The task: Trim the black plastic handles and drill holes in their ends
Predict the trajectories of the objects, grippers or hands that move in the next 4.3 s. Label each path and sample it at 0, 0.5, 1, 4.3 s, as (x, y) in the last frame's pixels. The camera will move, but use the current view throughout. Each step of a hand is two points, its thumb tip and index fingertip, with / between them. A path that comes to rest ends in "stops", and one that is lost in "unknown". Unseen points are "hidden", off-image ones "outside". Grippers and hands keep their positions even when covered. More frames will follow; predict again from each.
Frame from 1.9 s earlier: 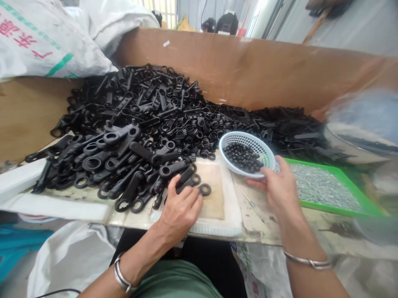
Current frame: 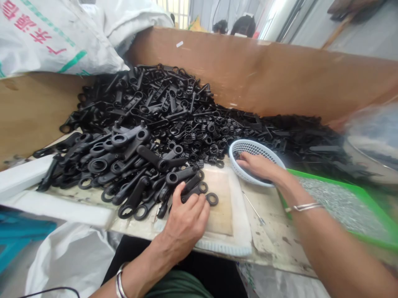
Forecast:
white woven sack: (72, 262) (72, 262) (72, 262) outside
black plastic handle: (205, 200) (205, 200) (212, 212) hidden
left hand: (204, 207)/(207, 205) (204, 211)/(205, 209) (207, 215)/(212, 209) (8, 210)/(5, 212)

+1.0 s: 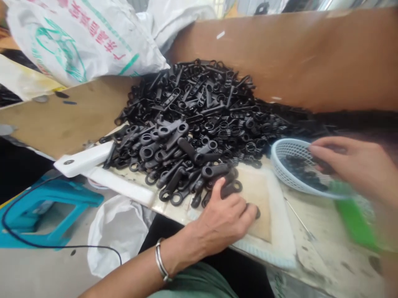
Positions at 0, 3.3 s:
white woven sack: (119, 236) (71, 232)
left hand: (246, 214)/(251, 209) (86, 178)/(84, 179)
right hand: (312, 150)/(311, 149) (150, 223)/(142, 213)

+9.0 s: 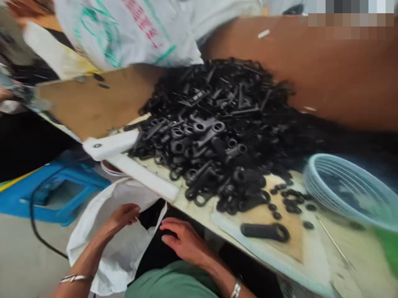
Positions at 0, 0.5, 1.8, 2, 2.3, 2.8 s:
black plastic handle: (264, 232) (266, 231) (314, 262) (306, 253) (312, 247) (312, 248)
black plastic handle: (254, 201) (254, 201) (257, 201) (256, 207) (279, 247) (284, 250)
right hand: (166, 238)/(160, 229) outside/(340, 296) (314, 278)/(325, 266) (309, 274)/(324, 264) (314, 295)/(316, 270) (292, 274)/(301, 264)

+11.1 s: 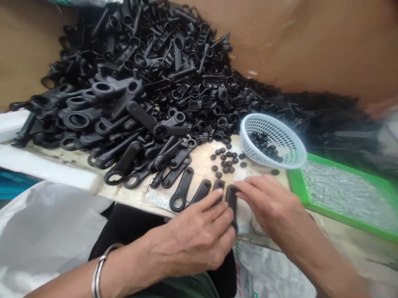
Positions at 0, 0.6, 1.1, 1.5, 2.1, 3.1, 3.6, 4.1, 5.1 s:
small black disc: (275, 172) (275, 172) (275, 172) (275, 172) (275, 172) (275, 172) (275, 172) (275, 172) (287, 196)
left hand: (227, 234)/(227, 229) (230, 235)/(231, 223) (228, 232)/(226, 229) (228, 230)/(226, 227) (228, 231)/(225, 228) (227, 231)/(226, 231) (225, 230)/(224, 230) (213, 227)/(223, 218) (215, 231)/(223, 223)
right hand: (245, 192)/(235, 191) (250, 193)/(238, 198) (238, 191)/(233, 184) (240, 187)/(236, 187) (236, 187)/(241, 192) (237, 187)/(237, 188) (274, 190)/(266, 179) (283, 178)/(284, 181) (291, 205)/(278, 186)

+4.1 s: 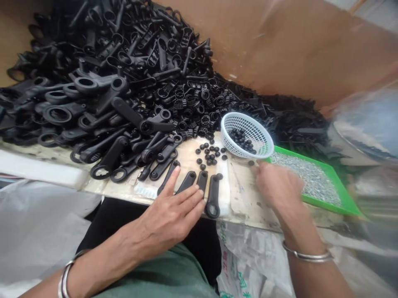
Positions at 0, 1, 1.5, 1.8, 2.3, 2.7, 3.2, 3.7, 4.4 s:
small black disc: (251, 163) (254, 178) (223, 181) (216, 177) (206, 176) stops
left hand: (197, 210)/(205, 202) (197, 212)/(205, 206) (195, 211)/(203, 207) (195, 211)/(201, 209) (195, 212)/(201, 209) (196, 212)/(203, 206) (195, 210)/(204, 206) (195, 211)/(203, 206) (194, 218)/(201, 211)
right hand: (257, 167)/(258, 171) (255, 183)/(247, 171) (223, 185)/(221, 179) (214, 179)/(213, 175) (209, 177)/(206, 171) (207, 174)/(205, 175) (205, 177)/(203, 171) (204, 175)/(204, 177) (207, 159)/(205, 167)

